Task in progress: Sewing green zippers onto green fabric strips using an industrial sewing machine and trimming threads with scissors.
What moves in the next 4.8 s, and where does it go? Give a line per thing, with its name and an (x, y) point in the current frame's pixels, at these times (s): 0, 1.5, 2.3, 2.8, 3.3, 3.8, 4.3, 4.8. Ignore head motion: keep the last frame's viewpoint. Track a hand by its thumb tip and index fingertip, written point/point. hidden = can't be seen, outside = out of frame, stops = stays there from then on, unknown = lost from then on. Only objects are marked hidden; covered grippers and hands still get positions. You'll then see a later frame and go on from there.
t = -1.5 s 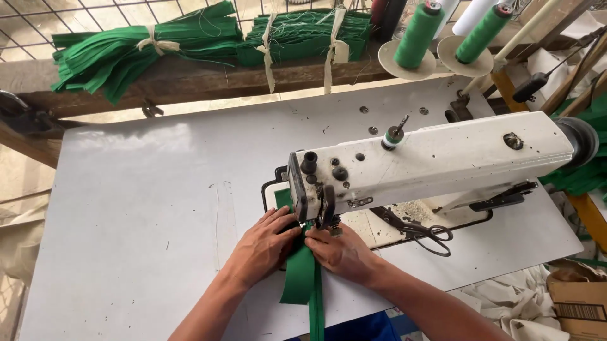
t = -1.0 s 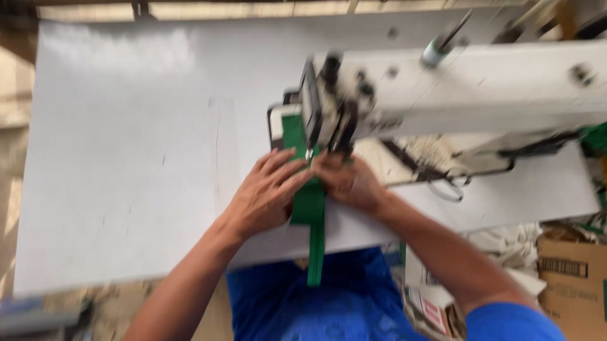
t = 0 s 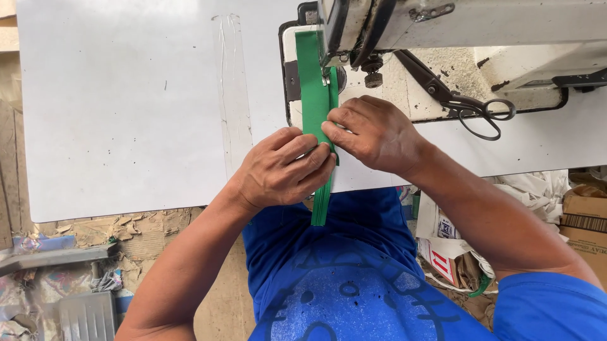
green zipper with fabric strip: (319, 123) (325, 114) (327, 111) (328, 106) (325, 96) (318, 84) (318, 80) (324, 84)
left hand: (329, 153)/(330, 161) (361, 186)/(328, 125) (332, 189)/(330, 128) (327, 187)/(331, 132) (321, 147)/(325, 103) (332, 144)/(314, 98) (336, 143)/(318, 108) (343, 144)/(325, 103)
right hand: (330, 123)/(327, 125) (338, 148)/(331, 145) (337, 150)/(333, 147) (344, 146)/(336, 140) (336, 118)/(329, 111) (331, 118)/(324, 110) (328, 128)/(324, 118) (331, 128)/(327, 121)

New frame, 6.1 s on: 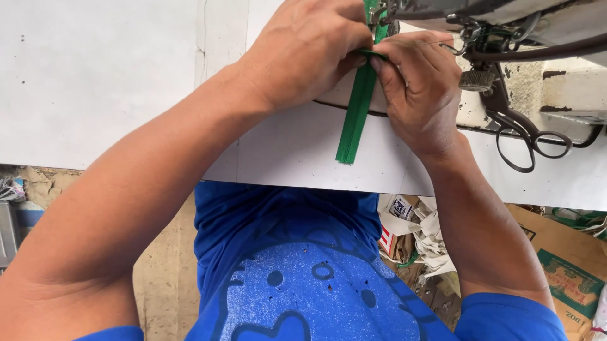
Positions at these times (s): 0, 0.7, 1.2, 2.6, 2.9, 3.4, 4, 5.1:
green zipper with fabric strip: (372, 24) (372, 1) outside outside outside outside outside outside
left hand: (359, 56)/(353, 55) (372, 52)/(355, 56) (367, 50)/(365, 44) (350, 75)/(350, 76) (350, 73)/(351, 74) (362, 67)/(354, 67) (355, 44)/(349, 48) (373, 98)/(354, 50)
right hand: (378, 53)/(375, 49) (407, 62)/(388, 75) (381, 64)/(384, 67) (369, 99)/(371, 86) (363, 98)/(369, 74) (363, 100)/(373, 81) (372, 77)/(376, 47) (400, 41)/(404, 17)

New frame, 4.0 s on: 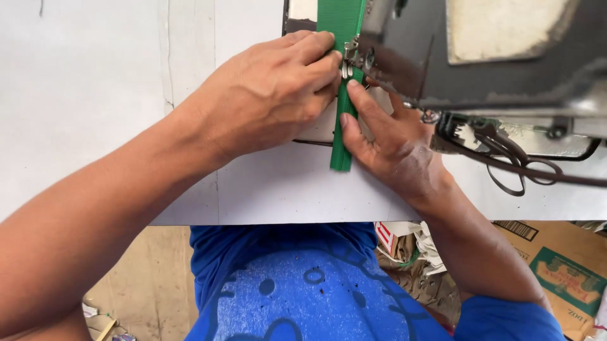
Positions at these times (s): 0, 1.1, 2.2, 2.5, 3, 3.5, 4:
green zipper with fabric strip: (340, 17) (247, 36) (216, 27) (196, 32) (212, 19) (112, 94) (92, 136)
black scissors: (488, 142) (488, 142) (488, 142) (488, 142) (488, 115) (374, 175) (343, 146)
left hand: (326, 85)/(321, 87) (348, 139)/(324, 94) (328, 128)/(326, 73) (331, 118)/(317, 65) (328, 111)/(314, 57) (195, 126)/(150, 67) (139, 149)/(168, 94)
right hand: (349, 112)/(350, 83) (377, 72)/(377, 53) (393, 73)/(390, 50) (466, 117)/(477, 113) (461, 85)/(479, 81) (310, 167)/(344, 161) (274, 121)/(309, 130)

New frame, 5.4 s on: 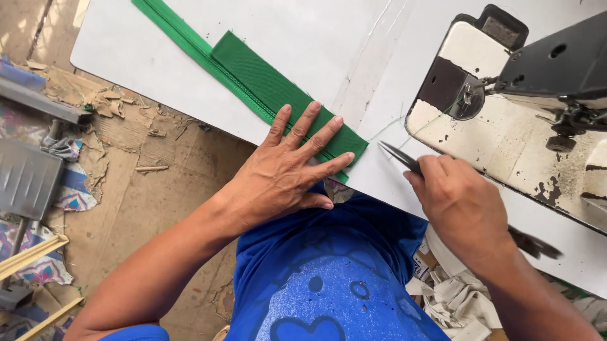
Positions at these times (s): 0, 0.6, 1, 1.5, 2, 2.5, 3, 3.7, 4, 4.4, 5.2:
green zipper with fabric strip: (258, 87) (250, 91) (293, 90) (316, 68) (342, 56) stops
black scissors: (460, 197) (524, 201) (561, 200) (576, 200) (600, 192) (603, 184) stops
green fabric strip: hidden hidden hidden hidden hidden outside hidden (417, 225) (431, 256) (402, 201) (450, 202)
left hand: (333, 211)/(354, 157) (341, 200)/(350, 134) (344, 121)/(354, 85) (390, 110)/(375, 41) outside outside unknown
right hand: (409, 174)/(428, 179) (492, 162)/(495, 168) (542, 157)/(553, 144) (546, 158)/(566, 143) (594, 105)/(586, 113) outside outside (416, 256)/(405, 247) (468, 242)/(438, 233) (490, 159)/(500, 150) (467, 191)/(467, 181)

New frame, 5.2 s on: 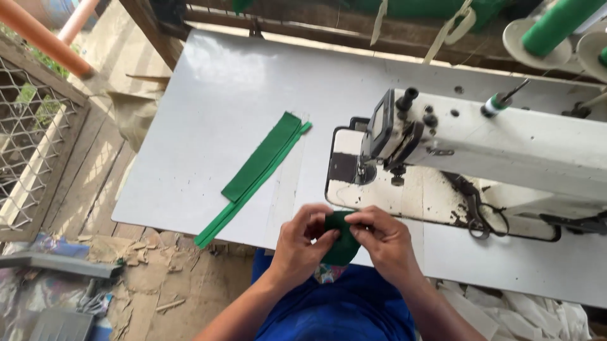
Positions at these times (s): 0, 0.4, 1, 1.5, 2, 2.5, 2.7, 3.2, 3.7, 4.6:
green fabric strip: (340, 239) (345, 263) (354, 245) (347, 245) (347, 235) (347, 236) (345, 239) (341, 251) (342, 261) (326, 241)
left hand: (335, 232)/(331, 214) (336, 262)/(345, 260) (355, 246)/(357, 241) (349, 238)/(352, 225) (344, 221)/(351, 211) (346, 237)/(338, 197) (343, 231)/(344, 220) (346, 233)/(345, 225) (348, 234)/(344, 223) (333, 222)/(331, 214)
right hand: (351, 228)/(345, 222) (380, 223)/(378, 207) (365, 248)/(372, 252) (364, 245)/(362, 228) (358, 224)/(357, 213) (360, 236)/(370, 201) (357, 227)/(377, 210) (348, 230)/(339, 214) (346, 233)/(345, 225) (330, 240)/(333, 232)

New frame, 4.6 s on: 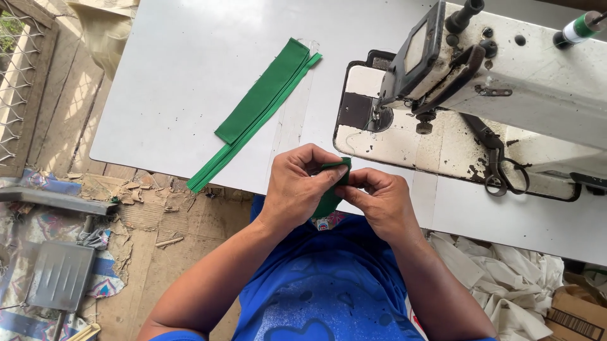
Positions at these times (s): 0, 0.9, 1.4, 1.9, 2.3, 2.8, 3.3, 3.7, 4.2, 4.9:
green fabric strip: (332, 191) (321, 190) (331, 169) (339, 172) (339, 172) (334, 182) (318, 196) (255, 117) (312, 144) (293, 128)
left hand: (342, 171)/(340, 162) (339, 162)/(334, 141) (341, 169)/(328, 122) (356, 186)/(358, 145) (347, 181)/(356, 149) (345, 190)/(351, 131) (335, 191)/(346, 149) (261, 149)/(284, 130) (357, 146)/(359, 129) (367, 148)/(370, 139)
right hand: (335, 190)/(338, 182) (332, 181)/(336, 180) (354, 182)/(358, 162) (362, 169)/(361, 174) (361, 173)/(361, 181) (350, 185)/(351, 187) (344, 185)/(341, 188) (319, 184)/(320, 150) (375, 159)/(370, 153) (367, 168)/(365, 157)

